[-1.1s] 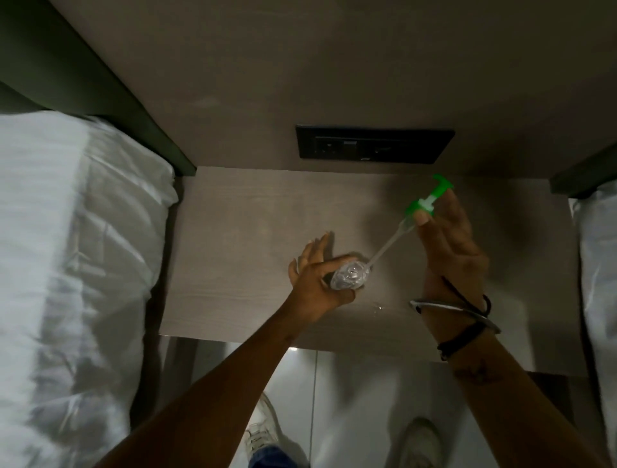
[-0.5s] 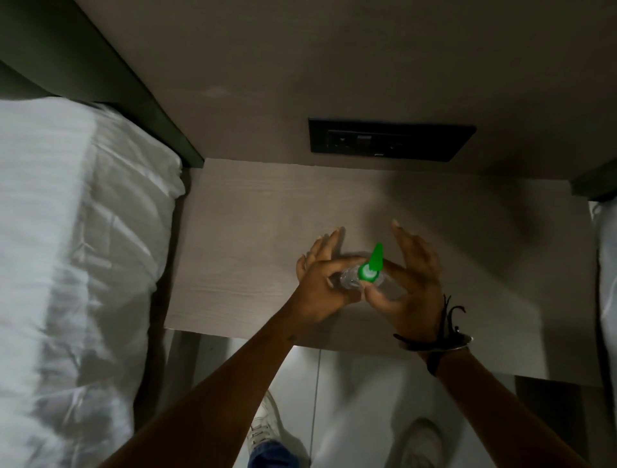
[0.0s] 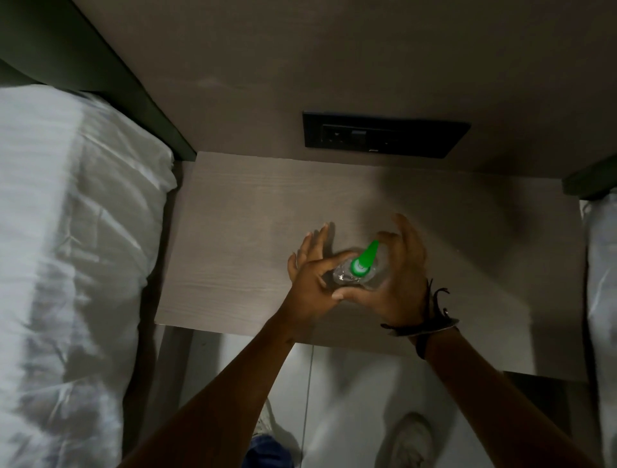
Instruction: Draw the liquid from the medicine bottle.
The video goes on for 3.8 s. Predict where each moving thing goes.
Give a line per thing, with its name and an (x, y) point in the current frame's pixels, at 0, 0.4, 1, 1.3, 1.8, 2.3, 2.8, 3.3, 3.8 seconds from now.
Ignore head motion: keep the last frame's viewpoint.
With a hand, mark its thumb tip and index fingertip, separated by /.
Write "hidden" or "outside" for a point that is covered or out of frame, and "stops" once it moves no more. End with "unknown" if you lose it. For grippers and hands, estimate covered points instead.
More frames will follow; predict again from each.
green pump top with clear tube: (362, 262) (363, 259) (365, 268) (362, 259) (368, 259) (369, 260) (371, 262) (383, 250) (370, 261)
left hand: (362, 283)/(358, 251) (361, 280)/(356, 248) (366, 281)/(361, 256) (366, 280)/(357, 269) (370, 277)/(361, 247) (366, 272)/(363, 247) (367, 275)/(366, 249) (372, 277)/(373, 255) (362, 283)/(361, 263)
right hand: (335, 291)/(366, 241) (341, 282)/(355, 241) (344, 275)/(366, 248) (344, 277)/(366, 250) (357, 279)/(367, 255) (340, 278)/(374, 244) (355, 269)/(373, 251) (365, 240)/(393, 261) (362, 268)/(384, 273)

